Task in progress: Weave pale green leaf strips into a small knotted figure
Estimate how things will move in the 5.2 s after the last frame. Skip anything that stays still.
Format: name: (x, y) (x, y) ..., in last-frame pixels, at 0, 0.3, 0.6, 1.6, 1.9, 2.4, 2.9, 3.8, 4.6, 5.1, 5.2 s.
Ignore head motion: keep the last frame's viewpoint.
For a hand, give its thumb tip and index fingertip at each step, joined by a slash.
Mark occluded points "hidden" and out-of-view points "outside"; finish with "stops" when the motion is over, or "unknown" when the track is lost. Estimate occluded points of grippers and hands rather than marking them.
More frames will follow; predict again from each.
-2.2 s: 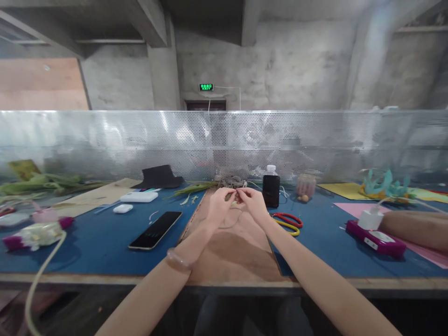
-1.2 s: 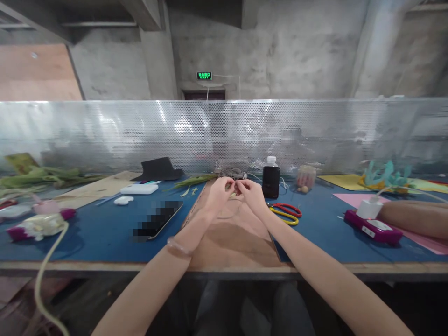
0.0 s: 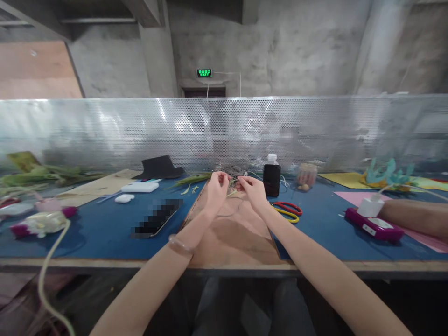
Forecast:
left hand: (227, 175)/(227, 173) (226, 173)/(226, 172) (227, 174)/(228, 169) (233, 180)/(233, 182) (232, 181)/(232, 182) (236, 182)/(236, 180) (235, 182)/(236, 180) (231, 177)/(235, 181) (236, 185)/(237, 187) stops
right hand: (239, 177)/(236, 178) (238, 177)/(235, 178) (237, 177)/(235, 179) (236, 181)/(236, 184) (236, 183)/(236, 185) (238, 181)/(238, 182) (240, 185)/(239, 183) (235, 187)/(236, 187) (241, 180)/(238, 183) stops

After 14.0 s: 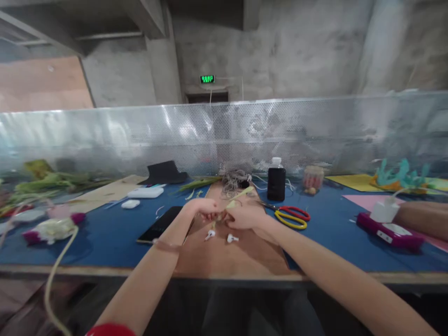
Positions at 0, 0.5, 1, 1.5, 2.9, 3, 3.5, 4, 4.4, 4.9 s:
pale green woven leaf strips: (224, 212) (231, 205) (232, 203) (233, 204) (234, 205) (235, 205) (237, 208) (236, 204) stops
left hand: (224, 213)/(219, 216) (229, 208)/(229, 212) (231, 207)/(232, 209) (232, 206)/(234, 208) (235, 211)/(234, 215) (235, 210)/(233, 215) (237, 211)/(238, 215) (236, 210)/(236, 211) stops

